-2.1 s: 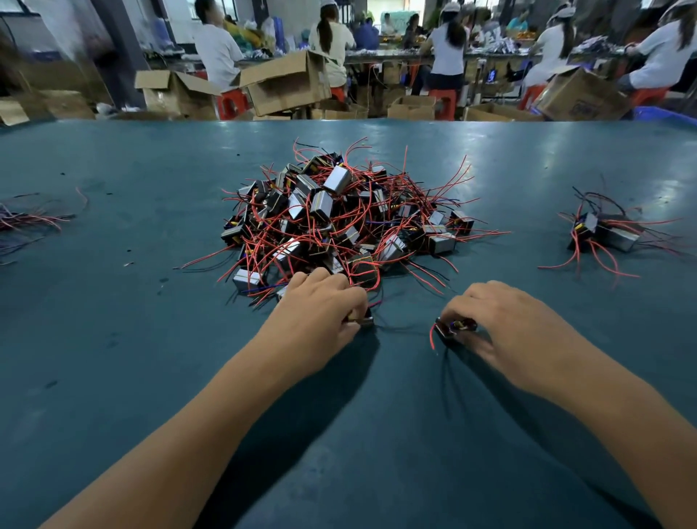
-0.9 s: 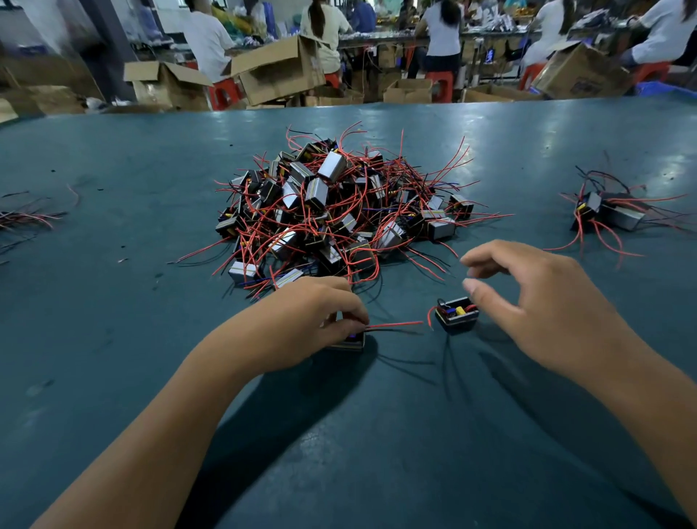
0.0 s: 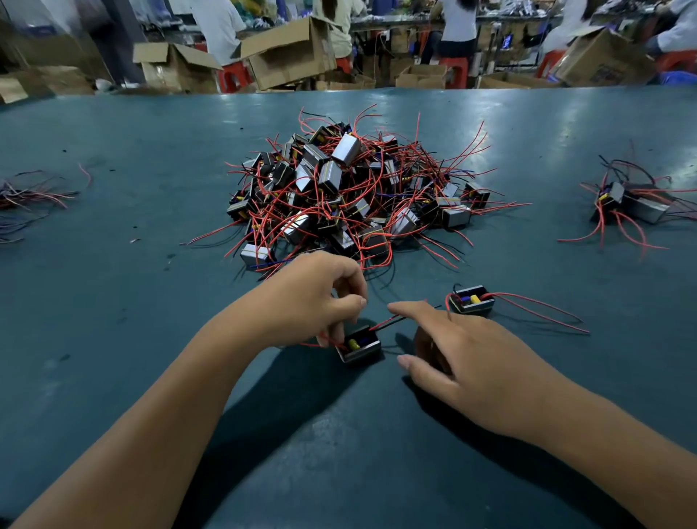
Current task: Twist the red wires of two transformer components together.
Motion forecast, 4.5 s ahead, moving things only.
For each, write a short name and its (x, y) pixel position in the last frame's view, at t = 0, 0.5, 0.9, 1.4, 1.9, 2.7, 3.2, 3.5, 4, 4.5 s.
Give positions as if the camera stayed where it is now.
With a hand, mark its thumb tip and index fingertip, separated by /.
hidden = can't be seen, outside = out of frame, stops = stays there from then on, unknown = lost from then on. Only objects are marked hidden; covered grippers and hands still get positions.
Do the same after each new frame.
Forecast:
small black transformer with red and black wires: (358, 347) (366, 347) (366, 350) (370, 351) (375, 348) (353, 339) (352, 337) (352, 339) (361, 318) (366, 320)
left hand: (357, 300)/(358, 306) (351, 292)/(354, 297) (368, 303)/(371, 310) (392, 321)/(391, 327) (409, 342)/(403, 345) (399, 322)/(375, 327) (398, 324)/(376, 319) (400, 324)/(376, 321) (402, 331)/(390, 322) (406, 336)/(404, 332)
right hand: (397, 356)/(382, 293) (407, 343)/(401, 323) (413, 336)/(411, 336) (415, 332)/(415, 334) (418, 321)/(426, 321) (462, 312)/(461, 302) (459, 297)/(465, 280) (449, 287)/(450, 292) (454, 283)/(445, 285) (446, 293)/(438, 293)

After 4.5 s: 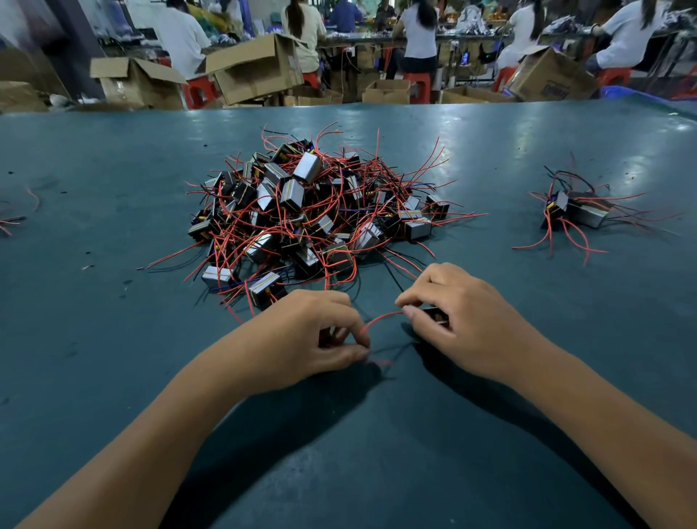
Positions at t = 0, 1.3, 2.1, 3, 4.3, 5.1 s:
small black transformer with red and black wires: (329, 339) hidden (335, 355) (342, 356) (350, 357) (349, 357)
small black transformer with red and black wires: (433, 319) hidden hidden (423, 348) (425, 351) hidden
left hand: (369, 353)/(367, 348) (360, 320)/(362, 322) (369, 315)/(362, 321) (378, 302)/(373, 311) (378, 298)/(374, 301) (365, 310)/(374, 298)
right hand: (407, 306)/(400, 307) (392, 293)/(368, 288) (389, 301)/(364, 299) (391, 291)/(379, 296) (382, 298)/(386, 310) (381, 312)/(381, 316)

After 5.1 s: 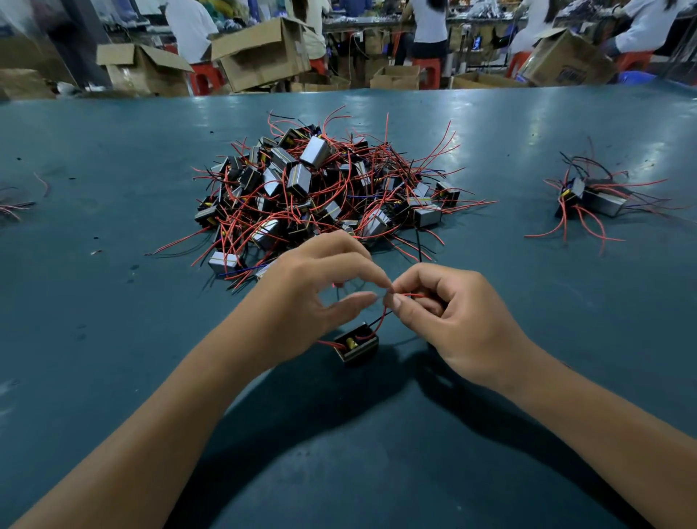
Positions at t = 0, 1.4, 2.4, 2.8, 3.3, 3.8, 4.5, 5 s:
left hand: (373, 296)/(382, 284) (378, 291)/(375, 313) (383, 293)/(376, 294) (382, 300)/(374, 317) (377, 299)/(379, 308) (381, 304)/(381, 296) (379, 293)/(382, 288) (379, 296)/(377, 291)

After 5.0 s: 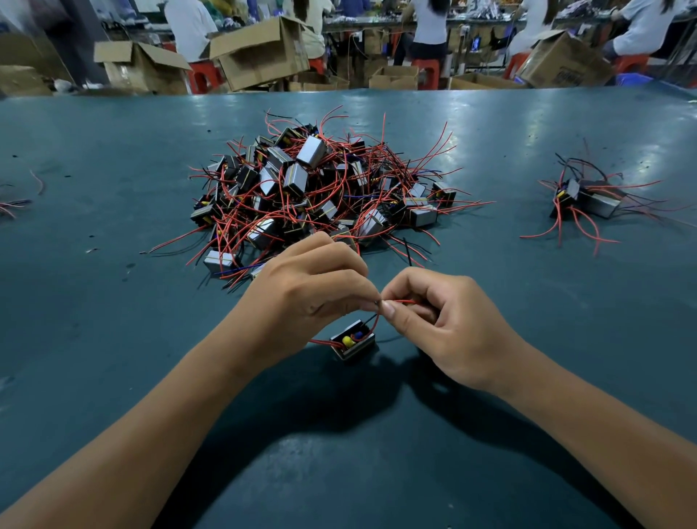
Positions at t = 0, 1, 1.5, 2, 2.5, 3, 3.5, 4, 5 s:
small black transformer with red and black wires: (353, 340) (354, 340) (351, 337) (352, 337) (355, 340) (349, 334) (370, 329) (352, 346) (321, 356)
left hand: (373, 296)/(371, 290) (378, 288)/(377, 312) (389, 277)/(371, 312) (385, 291)/(375, 306) (385, 305)/(381, 313) (372, 301)/(363, 307) (379, 287)/(377, 284) (374, 315)/(376, 309) (357, 283)/(358, 288)
right hand: (380, 303)/(386, 311) (384, 300)/(388, 307) (384, 300)/(386, 310) (383, 290)/(390, 303) (387, 290)/(391, 301) (392, 290)/(401, 303) (416, 255)/(423, 267) (413, 265)/(428, 255) (395, 277)/(387, 277)

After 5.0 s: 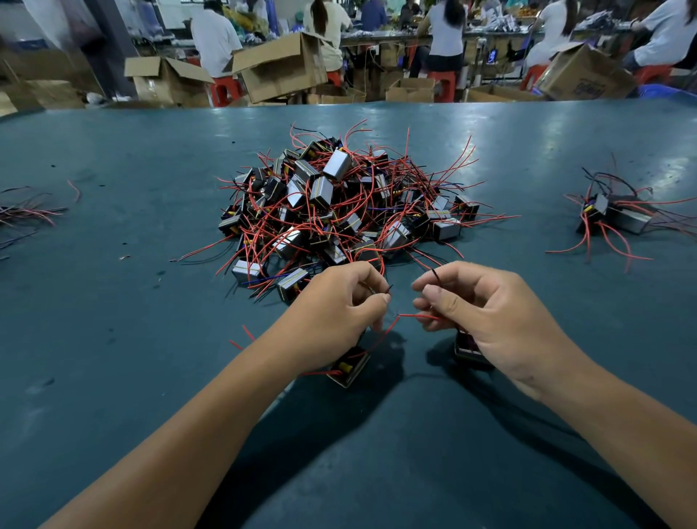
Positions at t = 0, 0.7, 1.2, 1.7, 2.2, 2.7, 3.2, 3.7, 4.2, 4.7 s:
small black transformer with red and black wires: (347, 366) (351, 369) (362, 370) (368, 371) stops
small black transformer with red and black wires: (473, 347) (483, 363) (486, 376) (481, 378) (483, 378) (483, 380) hidden hidden hidden hidden
left hand: (383, 295)/(385, 300) (392, 296)/(389, 308) (399, 301)/(398, 315) (407, 302)/(406, 318) (408, 303)/(405, 318) (410, 309)/(409, 322) (406, 290)/(407, 293) (400, 295)/(400, 315) (403, 303)/(408, 296) (406, 295)/(400, 294)
right hand: (424, 290)/(415, 289) (429, 288)/(417, 297) (419, 293)/(417, 301) (416, 292)/(417, 299) (422, 286)/(420, 296) (416, 292)/(418, 298) (414, 296)/(419, 306) (415, 309)/(415, 313) stops

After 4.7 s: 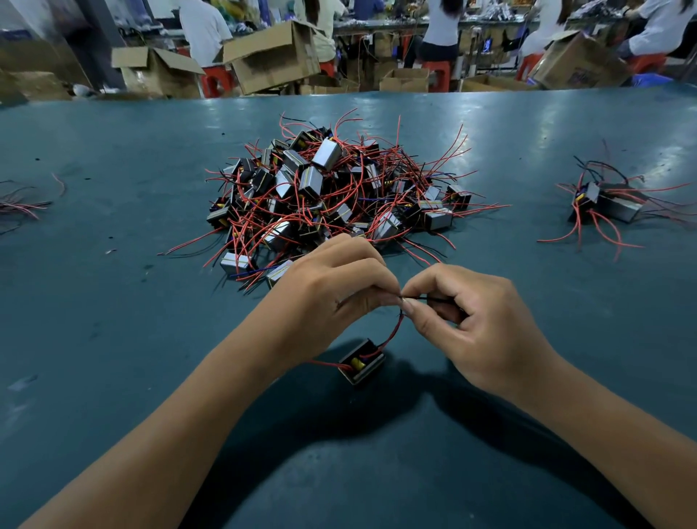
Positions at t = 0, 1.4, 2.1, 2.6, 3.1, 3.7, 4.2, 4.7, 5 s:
left hand: (394, 285)/(389, 285) (390, 299)/(386, 318) (394, 287)/(389, 288) (400, 291)/(390, 309) (392, 290)/(386, 315) (398, 289)/(408, 301) (398, 288)/(390, 302) (412, 317)/(394, 317) (405, 311)/(388, 313)
right hand: (402, 300)/(405, 306) (404, 297)/(404, 298) (404, 302)/(406, 307) (406, 298)/(405, 297) (402, 301)/(400, 300) (407, 290)/(411, 298) (417, 282)/(418, 295) (415, 294)/(418, 289) (416, 296)/(420, 295)

